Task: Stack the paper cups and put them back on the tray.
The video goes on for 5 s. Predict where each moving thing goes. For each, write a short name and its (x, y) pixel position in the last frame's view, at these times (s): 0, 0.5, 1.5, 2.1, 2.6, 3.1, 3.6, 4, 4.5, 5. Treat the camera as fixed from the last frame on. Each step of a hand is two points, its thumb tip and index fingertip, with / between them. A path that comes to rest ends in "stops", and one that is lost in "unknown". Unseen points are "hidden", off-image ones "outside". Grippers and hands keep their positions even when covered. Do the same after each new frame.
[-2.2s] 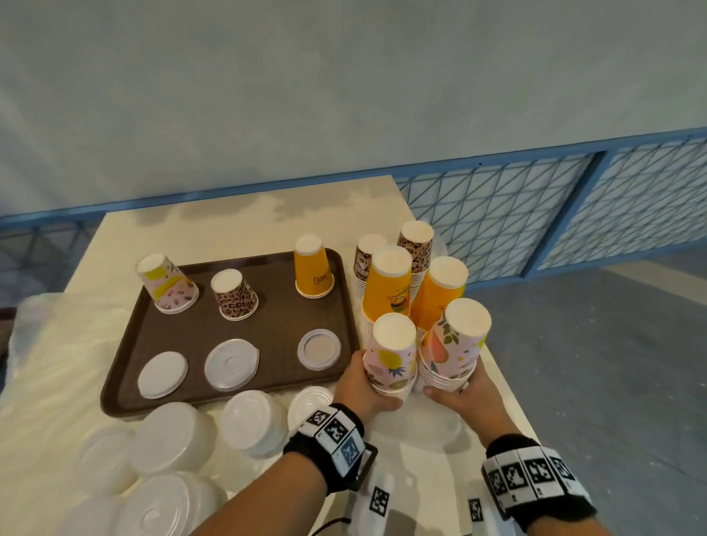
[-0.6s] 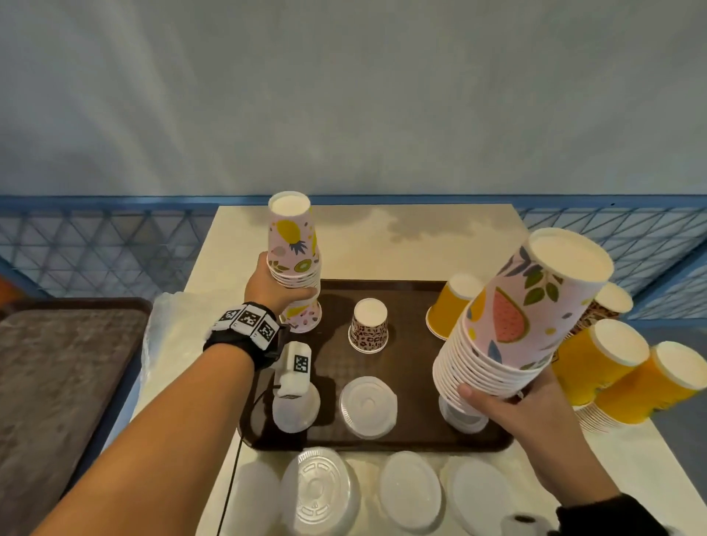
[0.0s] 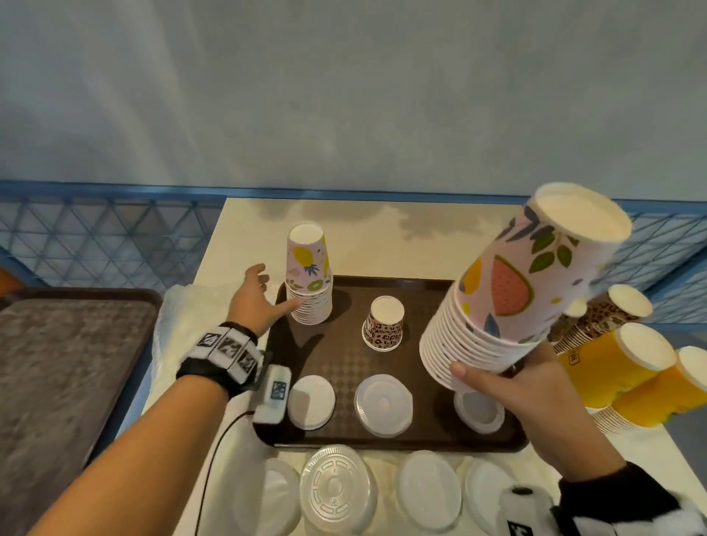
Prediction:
pink fruit-print cup stack: (521, 290) (428, 259) (298, 217) stops
yellow cup stack: (613, 366) (613, 366) (613, 366) (613, 366) (574, 363) (582, 369) (556, 266) (491, 246) (480, 283) (484, 313)
yellow cup stack: (661, 392) (661, 392) (661, 392) (661, 392) (651, 387) (651, 390) (697, 359) outside outside hidden

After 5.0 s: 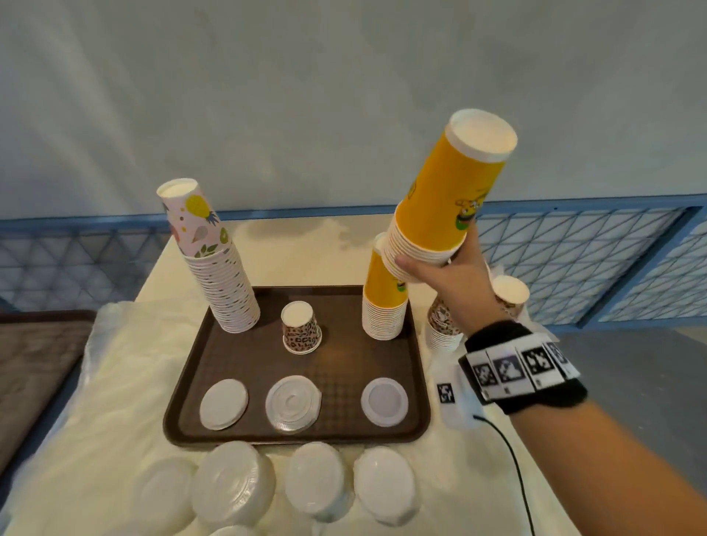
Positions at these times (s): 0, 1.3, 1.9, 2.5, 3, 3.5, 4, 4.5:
leopard-print cup stack: (443, 324) (443, 324) (448, 312) (450, 318) (320, 294) (297, 301) (305, 296) (306, 311)
leopard-print cup stack: (507, 298) (507, 298) (495, 310) (505, 310) (496, 286) (472, 293) (436, 276) hidden

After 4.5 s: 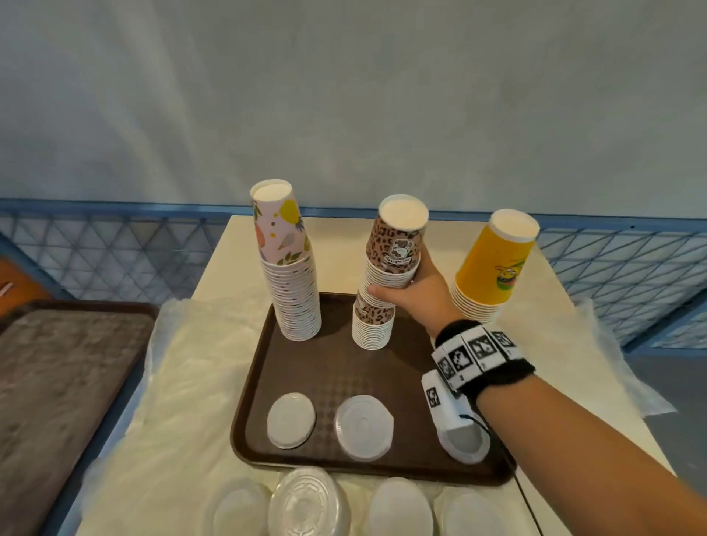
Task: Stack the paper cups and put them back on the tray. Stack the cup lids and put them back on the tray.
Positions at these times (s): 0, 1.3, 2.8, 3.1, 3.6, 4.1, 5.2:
stack of large white lids: hidden outside outside (274, 477) (371, 400) (368, 420) (369, 425)
stack of large white lids: hidden outside outside (387, 505) (451, 363) (400, 353) (370, 359)

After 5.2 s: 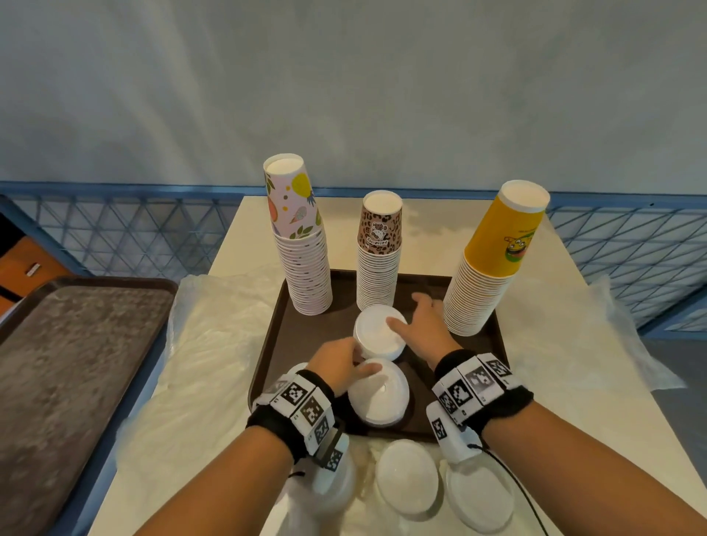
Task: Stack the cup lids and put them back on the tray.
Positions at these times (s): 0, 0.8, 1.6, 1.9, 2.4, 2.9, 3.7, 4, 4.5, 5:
stack of small translucent lids: hidden (260, 474) (251, 465) (364, 366) (481, 359) (489, 364) (477, 358) stops
stack of large white lids: (329, 484) (310, 471) (310, 489) (453, 417) (674, 450) (616, 398) hidden hidden hidden (342, 336)
left hand: (379, 362)/(363, 353) (265, 480)/(254, 432) (263, 474)/(251, 430) (355, 350)/(352, 334) (478, 345)/(458, 333) (485, 350)/(464, 326) unknown
right hand: (387, 320)/(414, 294) (304, 471)/(338, 430) (300, 491)/(333, 442) (456, 414)/(475, 380) outside/(679, 426) (635, 398)/(623, 368) unknown

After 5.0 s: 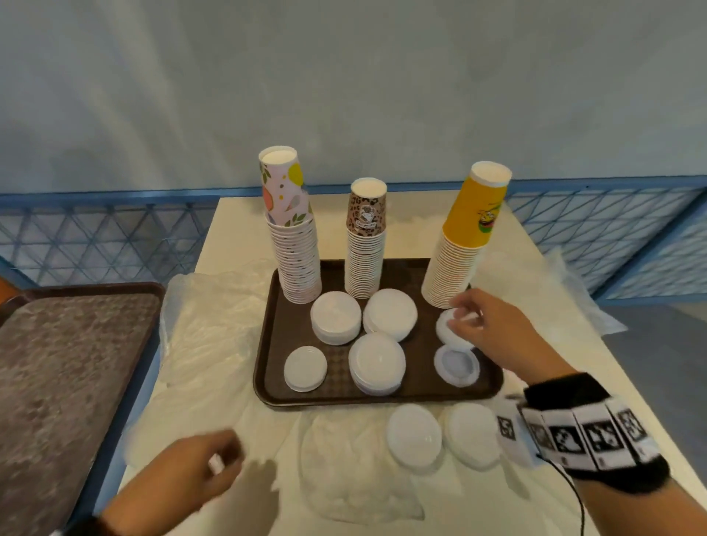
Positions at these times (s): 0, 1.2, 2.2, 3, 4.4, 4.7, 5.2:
yellow cup stack: (473, 213) (473, 213) (473, 213) (473, 213) (473, 213) (473, 213) (453, 212)
stack of small white lids: (414, 435) (395, 415) (293, 308) stops
stack of small white lids: (473, 433) (469, 430) (448, 409) hidden (283, 365) stops

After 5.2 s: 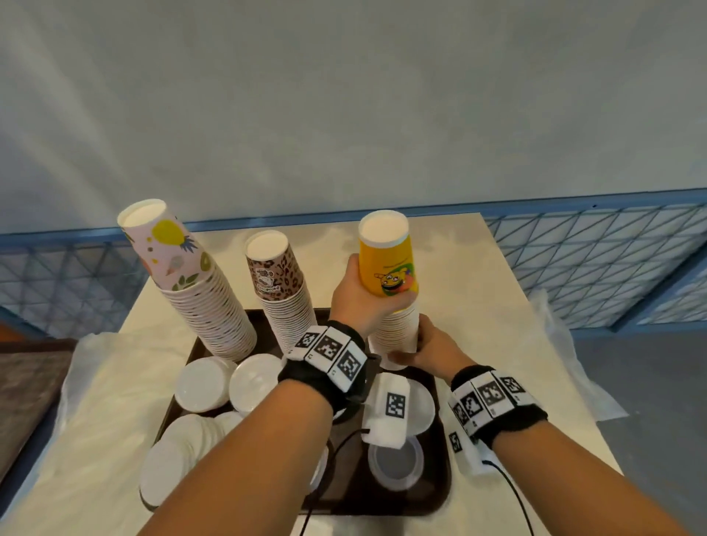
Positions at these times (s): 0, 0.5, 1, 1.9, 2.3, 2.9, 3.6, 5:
pink fruit-print cup stack: (225, 334) (225, 334) (225, 334) (225, 334) (223, 335) (220, 336) (299, 328) (273, 335)
pink fruit-print cup stack: (175, 257) (175, 257) (175, 257) (175, 257) (175, 257) (180, 251) (298, 247) (293, 249)
yellow cup stack: (394, 343) (397, 328) (269, 346) (234, 343) (208, 351) (98, 347) (192, 322) (194, 336)
yellow cup stack: (388, 265) (372, 247) (232, 222) (190, 224) (151, 220) (37, 208) (191, 235) (191, 263)
leopard-print cup stack: (296, 334) (296, 334) (330, 332) (390, 328) stops
leopard-print cup stack: (276, 275) (276, 275) (317, 271) (390, 262) (342, 278) stops
left hand: (420, 293)/(384, 260) (398, 308)/(362, 256) (283, 359)/(264, 293) (246, 356)/(239, 298) (217, 365)/(222, 303) (98, 359)/(128, 296) (202, 325)/(216, 286) (173, 328)/(148, 285)
right hand: (386, 358)/(405, 315) (381, 348)/(399, 292) (308, 307)/(322, 242) (370, 285)/(400, 241) (313, 228)/(362, 171) (146, 293)/(189, 243) (276, 278)/(309, 229) (278, 281)/(341, 231)

